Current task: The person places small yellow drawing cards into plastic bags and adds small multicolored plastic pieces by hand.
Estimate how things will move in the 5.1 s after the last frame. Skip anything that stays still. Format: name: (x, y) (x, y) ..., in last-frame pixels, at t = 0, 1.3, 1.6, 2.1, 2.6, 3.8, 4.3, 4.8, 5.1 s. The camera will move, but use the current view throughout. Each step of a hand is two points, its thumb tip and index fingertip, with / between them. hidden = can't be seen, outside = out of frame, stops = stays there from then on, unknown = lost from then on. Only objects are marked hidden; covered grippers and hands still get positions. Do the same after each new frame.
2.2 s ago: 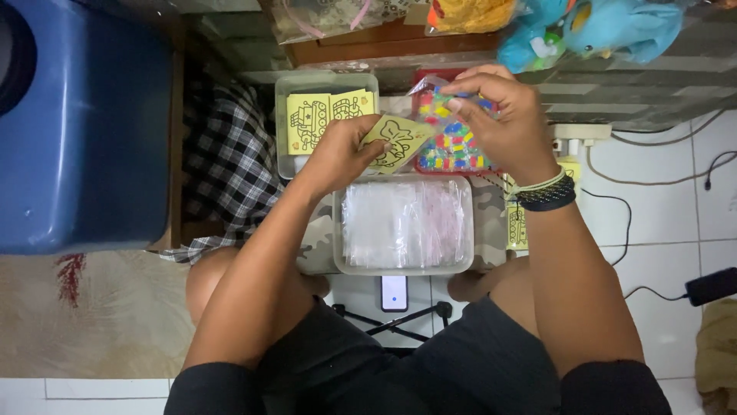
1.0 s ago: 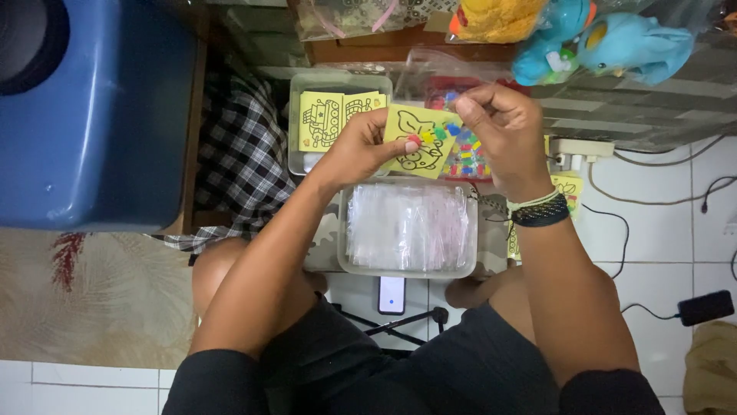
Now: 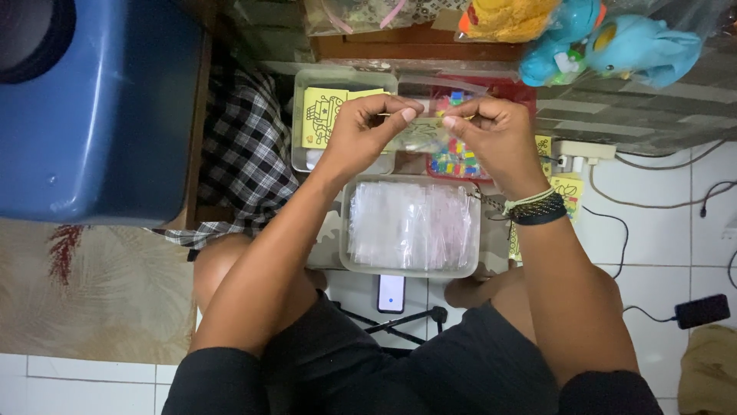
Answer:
yellow fish drawing card: (419, 135) (368, 102) (371, 99) (371, 100) (374, 101) (441, 163) (435, 157) (431, 144) (429, 138)
clear plastic bag: (424, 124) (369, 81) (372, 80) (373, 82) (378, 81) (450, 148) (442, 139) (440, 125) (431, 124)
strip of multicolored pieces: hidden (378, 122) (379, 121) (376, 121) (378, 122) (438, 180) (434, 175) (437, 160) hidden
left hand: (414, 110)/(418, 114) (355, 81)/(357, 73) (359, 80)/(358, 74) (359, 78)/(360, 73) (362, 81)/(365, 72) (437, 158)/(444, 143) (435, 150)/(442, 132) (424, 132)/(433, 112) (422, 127)/(424, 110)
right hand: (444, 122)/(445, 113) (424, 134)/(414, 133) (409, 140)/(418, 139) (396, 137)/(411, 111) (422, 120)/(422, 114) (465, 126)/(465, 122) (453, 126)/(452, 121) (464, 119)/(460, 115) (462, 124)/(461, 128)

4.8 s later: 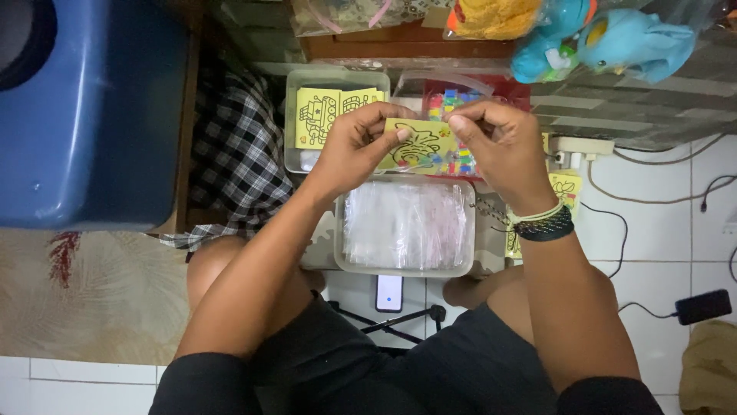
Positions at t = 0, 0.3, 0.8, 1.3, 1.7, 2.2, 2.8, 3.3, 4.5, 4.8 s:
yellow fish drawing card: (418, 146) (415, 140) (419, 133) (423, 134) (437, 133) (424, 149) (409, 139) (407, 142) (407, 137) (406, 130)
clear plastic bag: (426, 127) (418, 126) (426, 120) (430, 114) (446, 110) (428, 128) (412, 131) (410, 137) (410, 137) (409, 130)
left hand: (410, 134)/(419, 113) (409, 129)/(411, 112) (403, 119)/(406, 119) (402, 116)/(403, 143) (408, 129)/(394, 71) (406, 131)/(419, 114) (398, 122)/(403, 100) (395, 121)/(401, 100) (387, 118)/(383, 121) (383, 113)/(378, 117)
right hand: (450, 121)/(447, 117) (448, 126)/(447, 130) (450, 121)/(447, 124) (457, 110)/(454, 132) (473, 101)/(457, 117) (457, 105)/(453, 126) (440, 124)/(439, 99) (441, 122)/(437, 108) (443, 110)/(447, 110) (437, 115)/(443, 113)

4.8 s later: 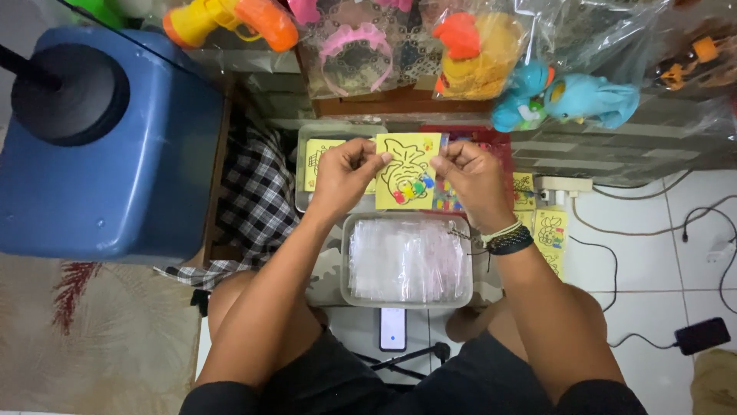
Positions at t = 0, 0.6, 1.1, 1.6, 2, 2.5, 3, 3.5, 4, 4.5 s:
yellow fish drawing card: (407, 171) (448, 163) (609, 186) (555, 278) (537, 272) (550, 265) stops
clear plastic bag: (409, 171) (450, 163) (610, 187) (555, 278) (537, 273) (550, 265) stops
strip of multicolored pieces: (413, 190) (464, 181) (625, 200) (564, 291) (562, 285) (560, 276) (560, 276) (560, 276) hidden hidden
clear plastic bag: hidden hidden hidden hidden hidden hidden (404, 255) (409, 249) (418, 214) (414, 187)
left hand: (386, 157)/(381, 160) (388, 167)/(389, 166) (393, 190)/(392, 186) (397, 243)/(404, 233) (386, 252)/(389, 232) (375, 249)/(387, 233) (385, 254)/(394, 240) (387, 251)/(389, 250) (402, 206)/(407, 192) (405, 187)/(407, 176)
right hand: (431, 158)/(437, 156) (475, 151)/(482, 153) (640, 191)/(648, 197) (569, 275)/(578, 286) (557, 269)/(556, 267) (594, 227)/(588, 226) (438, 201)/(437, 191) (413, 252)/(410, 227) (424, 173)/(423, 168) (421, 176)/(431, 154)

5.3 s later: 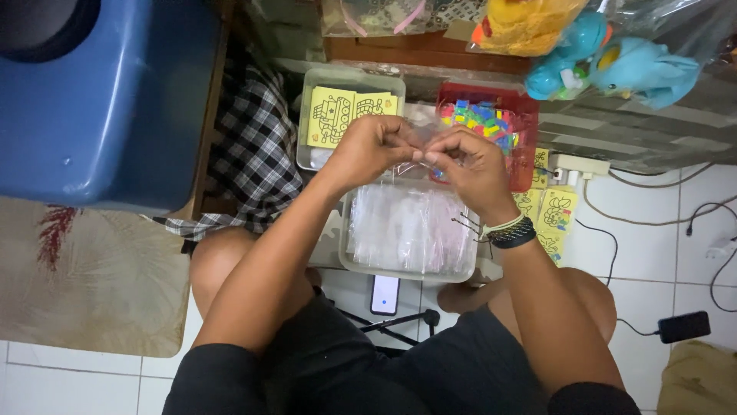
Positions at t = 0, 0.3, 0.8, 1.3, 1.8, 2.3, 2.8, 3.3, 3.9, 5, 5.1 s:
clear plastic bag: (421, 156) (417, 106) (351, 89) (341, 84) (344, 69) (374, 69) (430, 123) (441, 146) (440, 141) (447, 146) (445, 144)
yellow tank drawing card: (330, 118) (330, 118) hidden hidden hidden (455, 118) (524, 99) (472, 127) (480, 123) (440, 149) (436, 150)
left hand: (422, 160)/(425, 146) (390, 128)/(394, 123) (353, 94)/(344, 88) (342, 91)/(335, 86) (345, 84)/(336, 76) (359, 88)/(354, 83) (410, 135)/(408, 130) (423, 156)/(429, 144) (428, 159)/(431, 147) (430, 159)/(434, 155) (430, 156)/(435, 149)
right hand: (421, 155)/(426, 147) (447, 135)/(449, 126) (339, 155)/(338, 138) (332, 147)/(328, 134) (358, 142)/(352, 137) (469, 134)/(484, 115) (576, 96)/(583, 113) (525, 107)/(526, 117) (532, 103)/(526, 110) (473, 124)/(482, 125) (472, 126)/(476, 125)

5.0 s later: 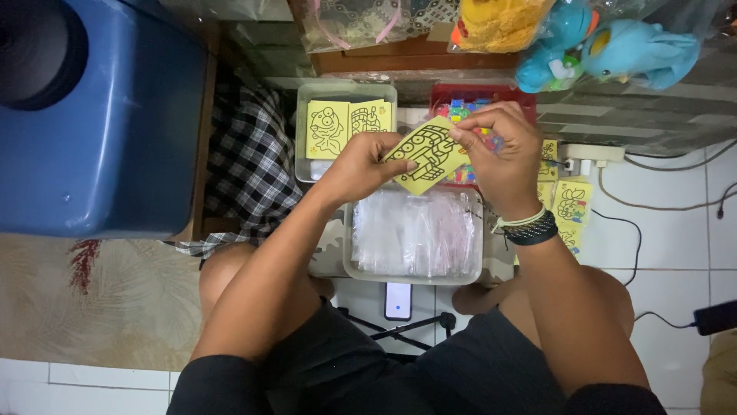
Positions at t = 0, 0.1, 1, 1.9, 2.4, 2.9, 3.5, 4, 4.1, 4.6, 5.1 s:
clear plastic bag: (428, 152) (425, 150) (424, 145) (382, 100) (414, 125) (431, 152) (437, 152) (432, 146) (432, 146) (399, 92) (385, 83)
yellow tank drawing card: (425, 154) (421, 156) (405, 160) (370, 128) (398, 144) (415, 166) (421, 165) (421, 161) (421, 160) (392, 114) (377, 105)
strip of multicolored pieces: hidden hidden hidden hidden (481, 106) (463, 141) (433, 166) (433, 166) (433, 166) (405, 121) (390, 114)
left hand: (414, 165)/(417, 161) (413, 162)/(418, 155) (402, 162)/(409, 150) (372, 127)/(373, 115) (387, 146)/(387, 130) (409, 168)/(414, 153) (421, 167)/(423, 155) (419, 162)/(418, 153) (418, 162)/(418, 151) (382, 116)/(384, 111) (367, 108)/(370, 95)
right hand: (449, 128)/(459, 129) (448, 130)/(451, 130) (446, 132)/(449, 131) (471, 125)/(468, 127) (507, 109)/(512, 97) (463, 143)/(457, 132) (461, 134)/(454, 128) (456, 137)/(457, 132) (458, 134)/(458, 131) (433, 153)/(431, 141) (403, 165)/(395, 158)

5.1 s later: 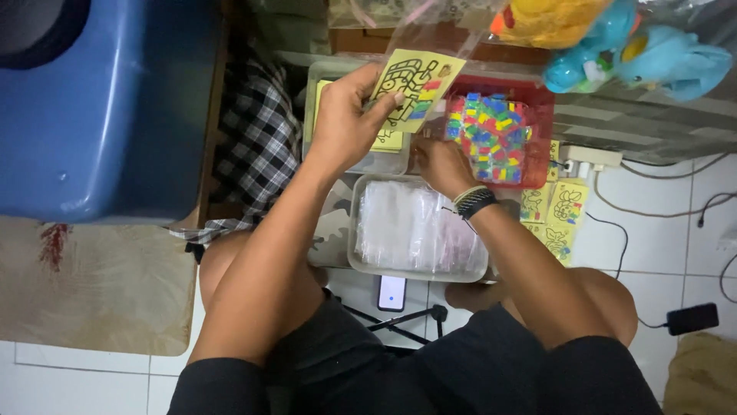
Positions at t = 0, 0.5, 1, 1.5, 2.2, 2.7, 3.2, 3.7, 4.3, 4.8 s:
clear plastic bag: (424, 67) (421, 63) (425, 66) (420, 62) (468, 115) (463, 115) (459, 129) (464, 112) (448, 141) (443, 136)
yellow tank drawing card: (412, 90) (410, 86) (414, 88) (409, 81) (448, 133) (445, 131) (447, 145) (450, 133) (443, 154) (441, 145)
strip of multicolored pieces: (425, 100) (419, 98) (422, 100) (417, 95) (454, 144) (449, 143) (454, 158) (455, 148) hidden hidden
wooden toothpick: hidden hidden hidden (447, 132) (566, 94) (512, 106) hidden hidden hidden hidden
left hand: (401, 92)/(405, 78) (396, 89)/(399, 71) (399, 91)/(401, 81) (396, 85)/(393, 84) (434, 133)/(420, 137) (426, 136)/(439, 118) (436, 147)/(447, 130) (432, 137)/(443, 121) (449, 129)/(447, 135) (443, 114)/(441, 95)
right hand: (417, 155)/(409, 147) (427, 149)/(420, 150) (432, 136)/(424, 130) (465, 113)/(468, 122) (610, 84)/(602, 91) (544, 88)/(540, 102) (476, 118)/(481, 118) (491, 113)/(496, 110) (459, 133)/(471, 115) (467, 120)/(466, 124)

